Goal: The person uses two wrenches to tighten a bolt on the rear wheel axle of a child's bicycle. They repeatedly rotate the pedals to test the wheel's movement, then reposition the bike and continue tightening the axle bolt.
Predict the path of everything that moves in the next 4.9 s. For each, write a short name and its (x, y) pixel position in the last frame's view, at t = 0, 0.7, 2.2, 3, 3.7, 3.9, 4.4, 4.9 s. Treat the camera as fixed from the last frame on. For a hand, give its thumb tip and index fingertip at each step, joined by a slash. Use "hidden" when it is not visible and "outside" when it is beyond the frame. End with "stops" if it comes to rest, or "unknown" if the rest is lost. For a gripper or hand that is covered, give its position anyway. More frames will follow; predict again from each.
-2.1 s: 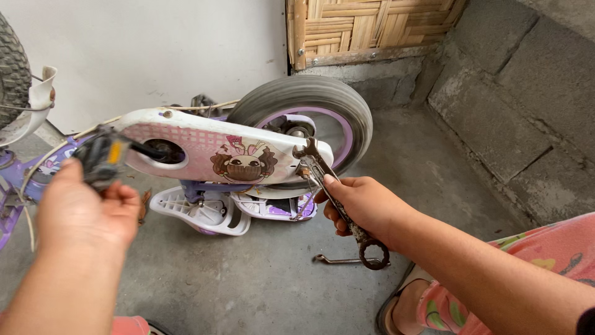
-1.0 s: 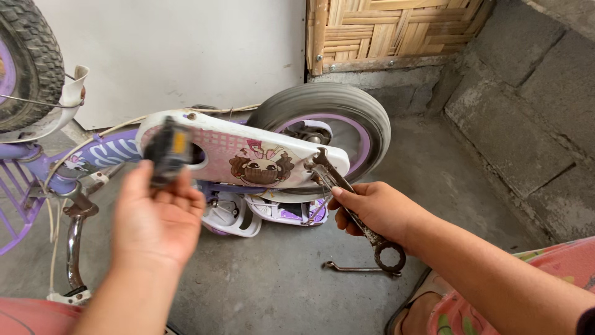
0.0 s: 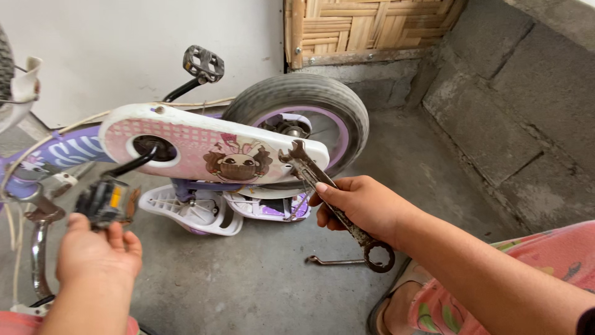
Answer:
silver combination wrench: (333, 203) (318, 194) (236, 151) (256, 175) (250, 159) (264, 142) (247, 184) (257, 137)
dark rusty combination wrench: (340, 207) (324, 199) (359, 175) (353, 174) (348, 172) (347, 171) (346, 178) (347, 173)
black bicycle pedal with crank: (105, 203) (65, 182) stops
left hand: (66, 215)/(88, 217) (272, 190)/(282, 198) (225, 156)/(246, 148) (249, 179)/(264, 170) (239, 164)/(247, 151) (249, 144)/(262, 141) (231, 189)/(234, 181) (238, 135)/(249, 129)
right hand: (320, 184)/(313, 209) (312, 182)/(299, 198) (364, 179)/(358, 174) (353, 179)/(345, 176) (350, 176)/(342, 171) (349, 175)/(340, 171) (346, 183)/(338, 179) (349, 178)/(339, 172)

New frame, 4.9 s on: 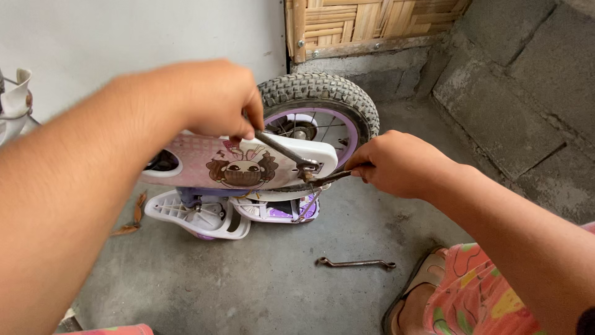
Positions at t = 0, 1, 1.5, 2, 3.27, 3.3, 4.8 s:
silver combination wrench: (262, 138) (271, 212) (269, 156) (247, 181) (254, 191) (254, 196) (279, 219)
left hand: (242, 136)/(254, 129) (254, 234)/(255, 233) (260, 159)/(261, 149) (229, 186)/(230, 183) (237, 199)/(234, 199) (236, 206)/(235, 207) (267, 240)/(269, 245)

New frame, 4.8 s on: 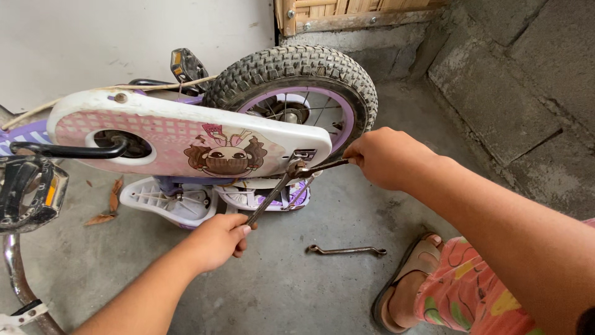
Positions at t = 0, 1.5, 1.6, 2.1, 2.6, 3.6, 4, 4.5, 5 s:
silver combination wrench: (263, 207) (272, 132) (248, 145) (259, 201) (221, 172) (271, 197) (240, 184) (232, 143) (250, 145)
dark rusty combination wrench: (346, 161) (346, 156) (345, 155) (342, 158) (343, 157) (345, 157) (358, 164) (358, 161) (353, 158)
left hand: (250, 228)/(252, 233) (260, 119)/(259, 126) (224, 137)/(224, 146) (246, 225)/(242, 216) (207, 173)/(200, 175) (260, 220)/(263, 207) (228, 189)/(232, 186) (214, 144)/(234, 138) (230, 146)/(255, 145)
right hand: (358, 162)/(345, 158) (353, 156)/(339, 156) (356, 156)/(341, 156) (357, 160)/(341, 158) (355, 158)/(335, 159) (354, 159)/(336, 158) (368, 158)/(352, 156) (368, 160)/(358, 156) (362, 159)/(353, 155)

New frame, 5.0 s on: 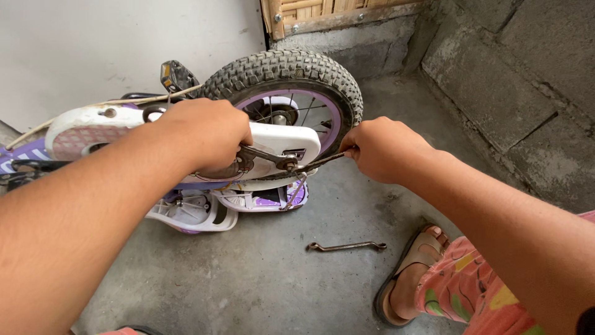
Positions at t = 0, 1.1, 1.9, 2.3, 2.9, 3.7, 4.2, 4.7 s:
silver combination wrench: (240, 147) (241, 141) (236, 174) (230, 170) (258, 145) (233, 174) (256, 128) (233, 158)
left hand: (219, 148)/(245, 147) (224, 140)/(229, 138) (216, 180)/(222, 169) (217, 174)/(220, 164) (227, 133)/(245, 139) (213, 181)/(219, 169) (230, 119)/(238, 117) (213, 162)/(226, 157)
right hand: (352, 155)/(344, 151) (347, 156)/(337, 154) (353, 156)/(340, 154) (352, 156)/(337, 155) (348, 157)/(335, 156) (354, 154)/(333, 153) stops

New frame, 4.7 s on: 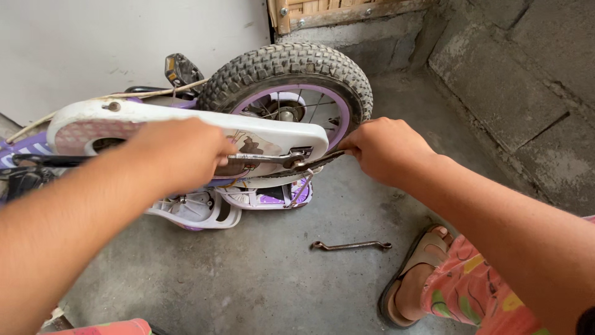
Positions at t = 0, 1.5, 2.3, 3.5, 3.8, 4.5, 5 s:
silver combination wrench: (237, 157) (239, 185) (234, 173) (247, 179) (280, 204) (238, 142) (269, 198)
dark rusty combination wrench: (342, 153) (344, 152) (345, 153) (381, 160) (372, 161) (343, 154) (340, 155)
left hand: (218, 161)/(231, 156) (226, 193)/(233, 184) (210, 186)/(214, 182) (228, 189)/(227, 185) (282, 219)/(285, 220) (224, 153)/(226, 149) (261, 214)/(261, 210)
right hand: (356, 152)/(339, 149) (360, 152)/(340, 149) (355, 152)/(338, 149) (370, 169)/(388, 171) (362, 169)/(379, 171) (341, 160)/(348, 157) (349, 157)/(340, 156)

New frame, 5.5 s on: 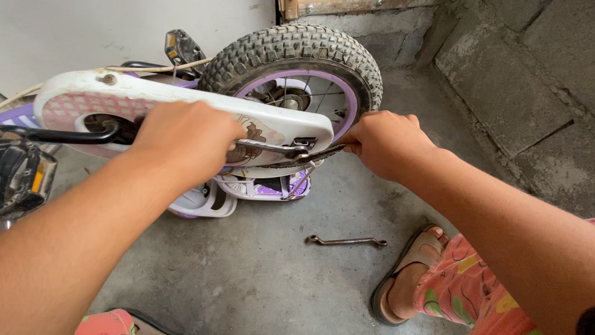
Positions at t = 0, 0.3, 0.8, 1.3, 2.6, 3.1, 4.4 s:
silver combination wrench: (237, 141) (233, 151) (222, 161) (227, 147) (275, 196) (238, 139) (303, 235)
left hand: (220, 141)/(235, 140) (217, 162)/(238, 149) (209, 168)/(201, 166) (216, 151)/(219, 142) (269, 219)/(268, 223) (209, 136)/(221, 145) (306, 233)/(313, 243)
right hand: (349, 150)/(336, 147) (350, 150)/(343, 149) (356, 150)/(348, 145) (354, 146)/(336, 143) (355, 146)/(340, 143) (355, 145)/(335, 143) (363, 144)/(347, 139)

